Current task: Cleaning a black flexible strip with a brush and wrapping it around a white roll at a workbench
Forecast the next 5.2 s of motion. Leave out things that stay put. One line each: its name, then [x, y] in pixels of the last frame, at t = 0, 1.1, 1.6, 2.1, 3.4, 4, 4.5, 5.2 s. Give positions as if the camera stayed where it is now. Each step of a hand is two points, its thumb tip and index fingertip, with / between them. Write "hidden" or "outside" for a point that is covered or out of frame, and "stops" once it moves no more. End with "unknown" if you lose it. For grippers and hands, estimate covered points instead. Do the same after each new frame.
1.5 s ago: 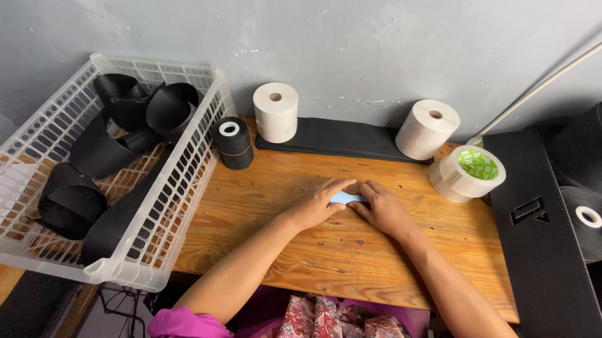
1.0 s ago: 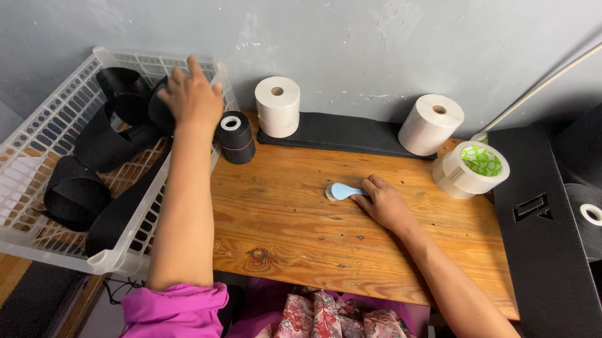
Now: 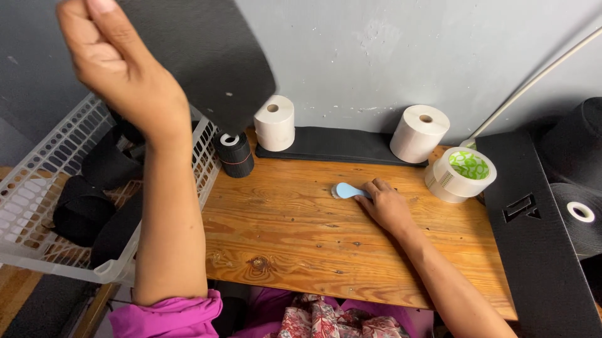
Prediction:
light blue brush: [349, 191] [401, 156] [352, 143] [321, 208] [365, 151] [415, 137] [411, 138] [372, 150]
black flexible strip: [209, 58] [318, 134] [315, 132] [317, 134] [323, 138] [328, 144] [352, 159] [345, 163]
left hand: [92, 6]/[117, 24] [295, 132]/[289, 126] [294, 135]/[299, 123] [291, 136]/[296, 126] [294, 134]/[300, 127] [298, 140]/[302, 133] [331, 161]/[341, 158] [342, 168]/[341, 185]
right hand: [357, 198]/[361, 190] [409, 165]/[414, 166] [360, 156]/[358, 143] [330, 203]/[328, 201] [373, 165]/[373, 161] [399, 159]/[393, 147] [383, 160]/[393, 156] [358, 170]/[365, 169]

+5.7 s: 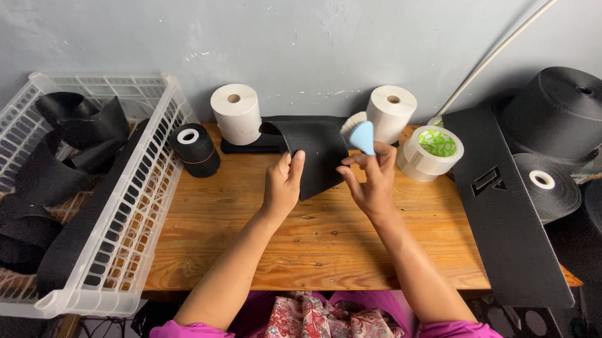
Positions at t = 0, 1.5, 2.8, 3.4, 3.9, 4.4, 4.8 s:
light blue brush: [362, 137] [354, 127] [359, 139] [324, 161] [316, 170] [316, 171] [322, 165]
black flexible strip: [312, 152] [297, 147] [294, 150] [290, 148] [309, 149] [319, 149] [321, 149]
left hand: [297, 154]/[301, 171] [270, 145]/[280, 157] [282, 153]/[291, 146] [281, 152]/[290, 145] [317, 182]/[320, 165] [315, 191]/[320, 172] [316, 193]/[324, 170]
right hand: [339, 163]/[348, 159] [336, 162]/[340, 149] [369, 151]/[369, 134] [335, 166]/[339, 168] [327, 178]/[324, 168] [326, 178]/[322, 173] [334, 174]/[326, 166]

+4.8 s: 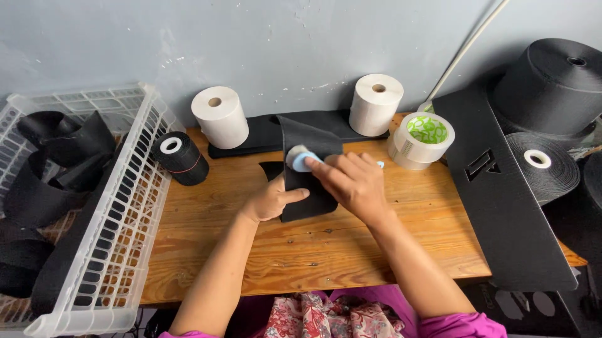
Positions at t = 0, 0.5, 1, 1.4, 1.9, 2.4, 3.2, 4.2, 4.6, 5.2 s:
light blue brush: [305, 161] [334, 129] [327, 138] [306, 171] [322, 153] [306, 155] [306, 158] [370, 110] [289, 169] [328, 144]
black flexible strip: [307, 144] [309, 163] [299, 150] [289, 137] [302, 156] [315, 160] [286, 141] [285, 141] [263, 130] [262, 131]
left hand: [306, 190]/[312, 165] [306, 194]/[314, 169] [281, 149]/[308, 145] [281, 155]/[305, 148] [297, 165]/[298, 142] [308, 170]/[313, 145] [282, 156]/[278, 125] [281, 151]/[289, 141] [256, 148]/[267, 143] [253, 141]/[267, 129]
right hand: [317, 170]/[309, 162] [337, 151]/[355, 114] [337, 149]/[333, 132] [318, 176]/[313, 165] [329, 164]/[327, 149] [313, 167]/[311, 155] [319, 167]/[314, 165] [370, 133]/[355, 124] [314, 185]/[307, 188] [332, 170]/[326, 172]

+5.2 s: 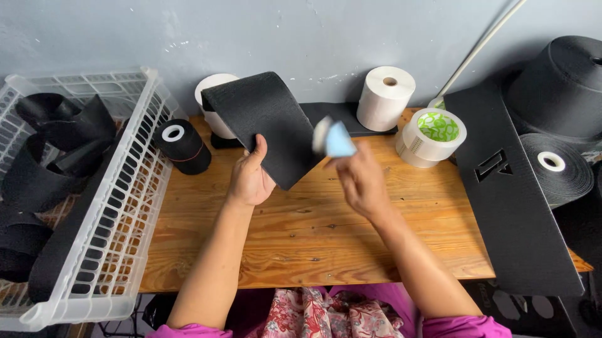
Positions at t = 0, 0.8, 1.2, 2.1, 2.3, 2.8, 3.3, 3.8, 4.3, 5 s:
light blue brush: [337, 141] [316, 146] [315, 152] [346, 122] [321, 144] [327, 137] [364, 113] [305, 158] [330, 137] [300, 172]
black flexible strip: [268, 124] [271, 128] [261, 126] [269, 135] [267, 131] [278, 135] [285, 134] stops
left hand: [258, 134]/[274, 122] [275, 144]/[287, 136] [268, 131]/[288, 115] [253, 133]/[273, 120] [256, 134]/[275, 120] [265, 139]/[284, 125] [283, 150]/[284, 132] [285, 151]/[287, 130] [285, 148]/[289, 131] [280, 147]/[286, 134]
right hand: [339, 168]/[333, 169] [330, 172]/[329, 171] [328, 174]/[332, 173] [349, 149]/[348, 152] [332, 171]/[335, 173] [328, 161]/[334, 166] [364, 138]/[362, 136] [324, 178]/[325, 178] [343, 165]/[338, 165] [309, 182]/[312, 174]

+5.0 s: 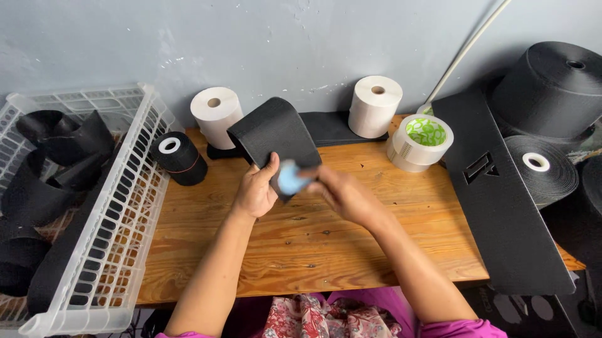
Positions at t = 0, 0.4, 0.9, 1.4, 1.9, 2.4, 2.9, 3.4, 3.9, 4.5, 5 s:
light blue brush: [293, 179] [293, 175] [318, 140] [320, 151] [304, 166] [323, 137] [309, 149] [296, 162] [301, 168] [340, 126] [345, 125]
black flexible strip: [277, 141] [278, 142] [282, 148] [278, 146] [268, 144] [275, 150] [275, 148] [267, 141] [265, 150] [277, 150] [293, 160]
left hand: [274, 155]/[280, 143] [271, 151]/[282, 142] [273, 153]/[287, 145] [266, 148]/[280, 135] [244, 141]/[264, 128] [250, 143]/[268, 131] [287, 157]/[294, 144] [268, 152]/[290, 147] [247, 140]/[283, 126] [249, 140]/[284, 128] [290, 160]/[297, 149]
right hand: [302, 188]/[305, 181] [301, 183]/[300, 174] [327, 153]/[328, 147] [329, 165]/[337, 161] [316, 175]/[319, 177] [317, 165]/[322, 168] [323, 164]/[317, 147] [310, 179]/[302, 169] [319, 180]/[309, 169] [327, 163]/[324, 156] [351, 143]/[347, 124]

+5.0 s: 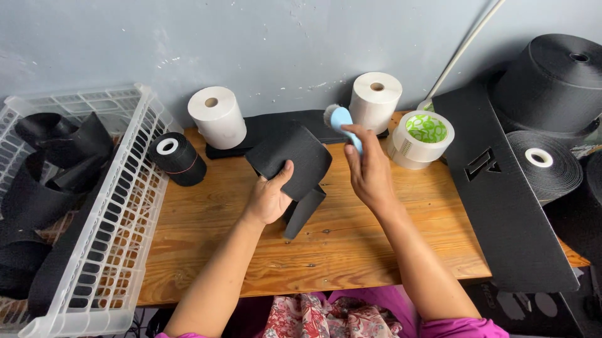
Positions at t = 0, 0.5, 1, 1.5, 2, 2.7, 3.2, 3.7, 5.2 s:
light blue brush: [342, 123] [302, 161] [322, 140] [292, 176] [317, 146] [341, 129] [328, 141] [301, 167] [357, 125]
black flexible strip: [292, 160] [271, 146] [276, 150] [276, 148] [277, 150] [270, 147] [272, 149] [273, 148] [288, 156]
left hand: [288, 160]/[295, 148] [277, 148]/[284, 127] [280, 153]/[286, 131] [278, 151]/[288, 139] [281, 158]/[289, 140] [271, 149]/[279, 128] [273, 151]/[283, 131] [279, 159]/[287, 141] [299, 172]/[303, 153]
right hand: [349, 142]/[345, 122] [318, 174]/[313, 166] [340, 155]/[332, 141] [308, 186]/[299, 174] [332, 162]/[329, 151] [354, 144]/[353, 127] [342, 157]/[338, 142] [318, 176]/[311, 165] [368, 141]/[369, 128]

